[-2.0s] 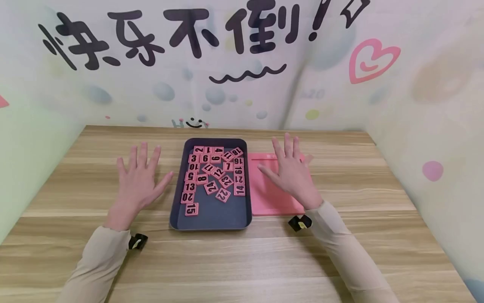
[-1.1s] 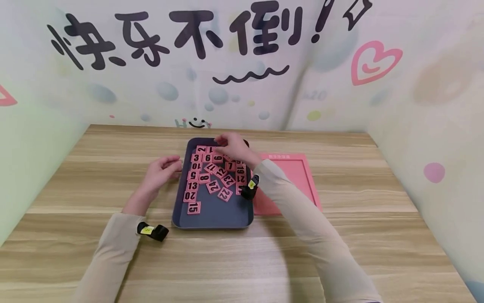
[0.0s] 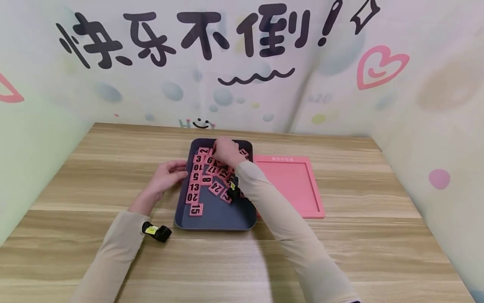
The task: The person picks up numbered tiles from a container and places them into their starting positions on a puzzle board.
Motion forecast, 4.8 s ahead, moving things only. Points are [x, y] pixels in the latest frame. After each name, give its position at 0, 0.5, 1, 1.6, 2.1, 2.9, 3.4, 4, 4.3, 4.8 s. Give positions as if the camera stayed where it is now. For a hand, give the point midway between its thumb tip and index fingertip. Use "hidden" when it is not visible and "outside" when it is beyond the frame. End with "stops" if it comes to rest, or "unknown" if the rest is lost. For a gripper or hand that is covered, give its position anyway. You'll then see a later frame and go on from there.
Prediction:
pink number 1 tile: [213, 151] [213, 152] [214, 150] [251, 157] [267, 171] [267, 172] [262, 168] stops
right hand: [216, 155] [218, 154] [219, 153] [254, 158] [264, 172] [269, 176] [268, 170] [267, 167] [248, 152] [212, 148]

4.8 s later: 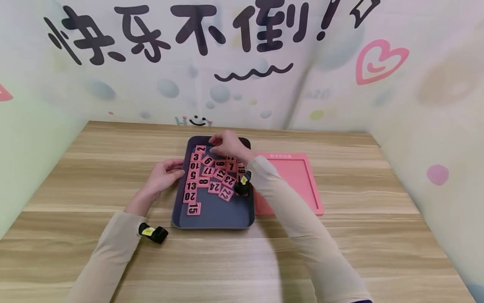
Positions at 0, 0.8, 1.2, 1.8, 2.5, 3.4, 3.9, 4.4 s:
pink number 2 tile: [200, 149] [199, 150] [199, 151] [207, 146] [234, 148] [273, 163] [275, 166] [272, 163]
right hand: [209, 146] [201, 148] [201, 152] [209, 150] [237, 150] [275, 166] [277, 171] [273, 170]

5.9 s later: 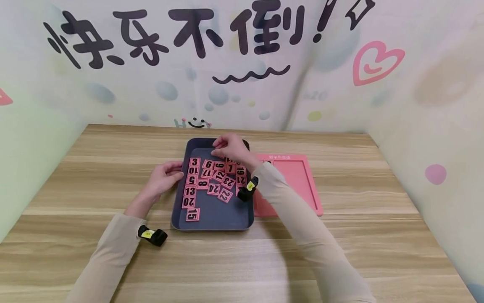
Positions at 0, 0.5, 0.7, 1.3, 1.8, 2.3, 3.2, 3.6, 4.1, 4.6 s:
pink number 3 tile: [194, 162] [194, 162] [194, 162] [194, 160] [195, 159] [198, 153] [258, 157] [277, 164] [281, 168] [279, 164]
right hand: [212, 150] [198, 157] [197, 159] [197, 159] [196, 158] [200, 153] [257, 158] [278, 166] [282, 169] [281, 165]

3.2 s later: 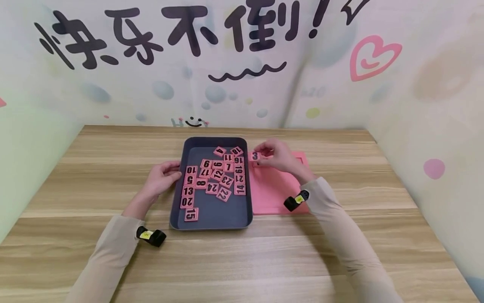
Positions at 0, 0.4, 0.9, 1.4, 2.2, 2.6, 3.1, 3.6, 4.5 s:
pink number 3 tile: [255, 156] [275, 162] [279, 166] [277, 162] stops
right hand: [255, 156] [276, 164] [280, 167] [279, 163] [245, 143] [222, 143] [217, 147] [217, 153] [226, 148]

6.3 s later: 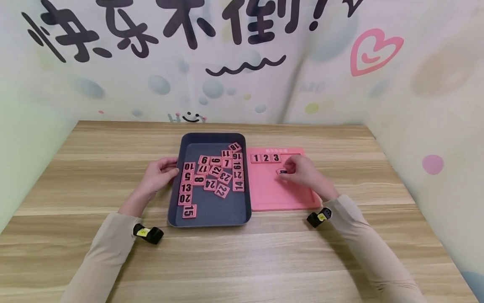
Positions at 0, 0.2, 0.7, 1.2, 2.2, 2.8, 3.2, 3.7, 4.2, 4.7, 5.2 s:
pink number 4 tile: [282, 172] [281, 170] [287, 166] [286, 158] hidden [285, 157] stops
pink number 5 tile: [188, 177] [188, 177] [188, 177] [188, 177] [188, 177] [188, 177] [188, 177] [188, 177] [187, 175] [187, 174] [210, 159]
right hand: [281, 173] [283, 174] [290, 169] [290, 159] [265, 146] [220, 150] [198, 161] [187, 175] [187, 174] [187, 174] [208, 160]

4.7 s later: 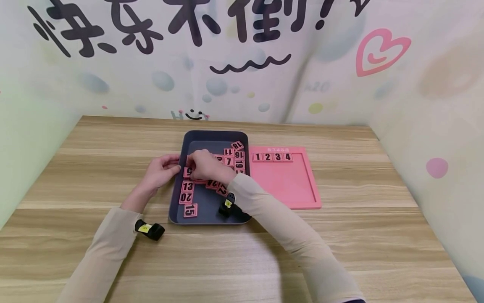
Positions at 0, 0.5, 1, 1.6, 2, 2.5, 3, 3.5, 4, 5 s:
pink number 5 tile: [189, 172] [212, 157] [260, 159] [286, 171] [288, 174] [289, 175] [289, 176] [295, 174] [301, 168] [298, 156]
right hand: [189, 171] [211, 158] [259, 161] [284, 173] [286, 174] [288, 177] [287, 177] [294, 176] [300, 169] [299, 157]

